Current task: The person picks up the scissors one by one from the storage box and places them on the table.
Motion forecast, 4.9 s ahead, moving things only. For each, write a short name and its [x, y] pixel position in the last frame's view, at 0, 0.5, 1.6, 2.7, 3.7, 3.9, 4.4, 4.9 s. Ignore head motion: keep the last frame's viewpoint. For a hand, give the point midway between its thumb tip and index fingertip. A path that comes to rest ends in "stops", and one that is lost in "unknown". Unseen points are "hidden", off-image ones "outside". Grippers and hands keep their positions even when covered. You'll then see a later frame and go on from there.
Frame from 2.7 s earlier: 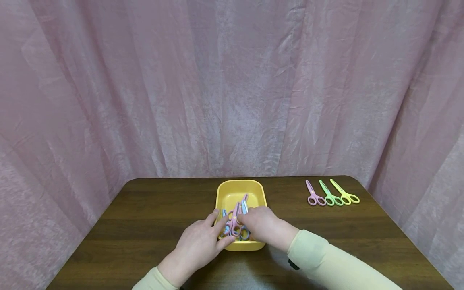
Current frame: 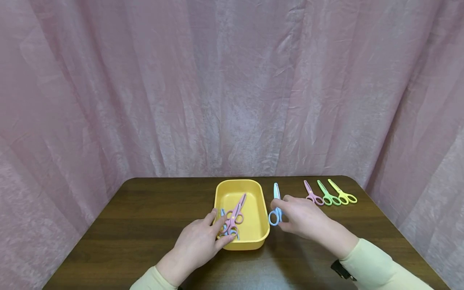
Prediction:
light blue scissors: [277, 203] [283, 206] [287, 222] stops
right hand: [274, 217] [281, 219] [286, 235] [288, 239] [286, 251] [285, 253] [284, 252] [281, 247]

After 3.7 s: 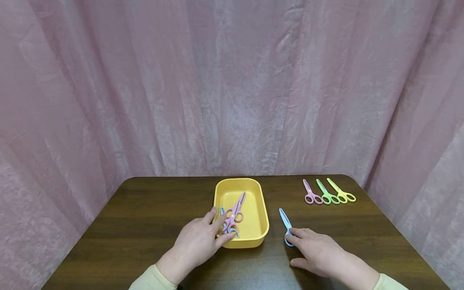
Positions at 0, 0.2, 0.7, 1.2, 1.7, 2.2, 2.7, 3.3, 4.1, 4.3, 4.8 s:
light blue scissors: [288, 226] [288, 226] [288, 226] [287, 223] [286, 219] [286, 215] [286, 209] [287, 201] [290, 193] [292, 192] [294, 190]
right hand: [285, 249] [284, 251] [283, 250] [280, 245] [279, 239] [278, 235] [278, 227] [279, 218] [282, 207] [283, 206] [284, 204]

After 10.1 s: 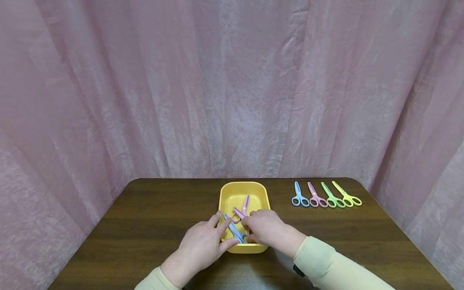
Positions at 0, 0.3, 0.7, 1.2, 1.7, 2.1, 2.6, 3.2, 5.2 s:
pink scissors: [242, 216] [242, 217] [243, 215] [242, 215] [248, 207] [254, 201] [266, 205] [281, 210] [294, 238]
right hand: [246, 236] [248, 235] [248, 235] [246, 234] [250, 221] [253, 216] [266, 219] [280, 226] [296, 252]

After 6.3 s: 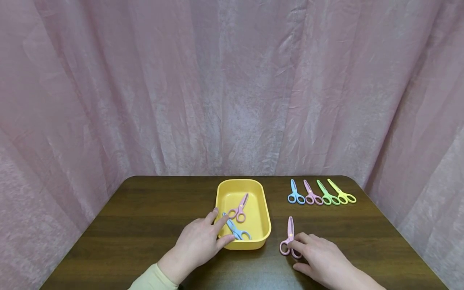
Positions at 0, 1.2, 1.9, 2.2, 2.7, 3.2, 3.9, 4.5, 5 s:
pink scissors: [291, 237] [290, 235] [283, 226] [281, 219] [278, 209] [276, 201] [276, 192] stops
right hand: [287, 258] [282, 262] [276, 250] [272, 243] [269, 230] [266, 218] [266, 207] stops

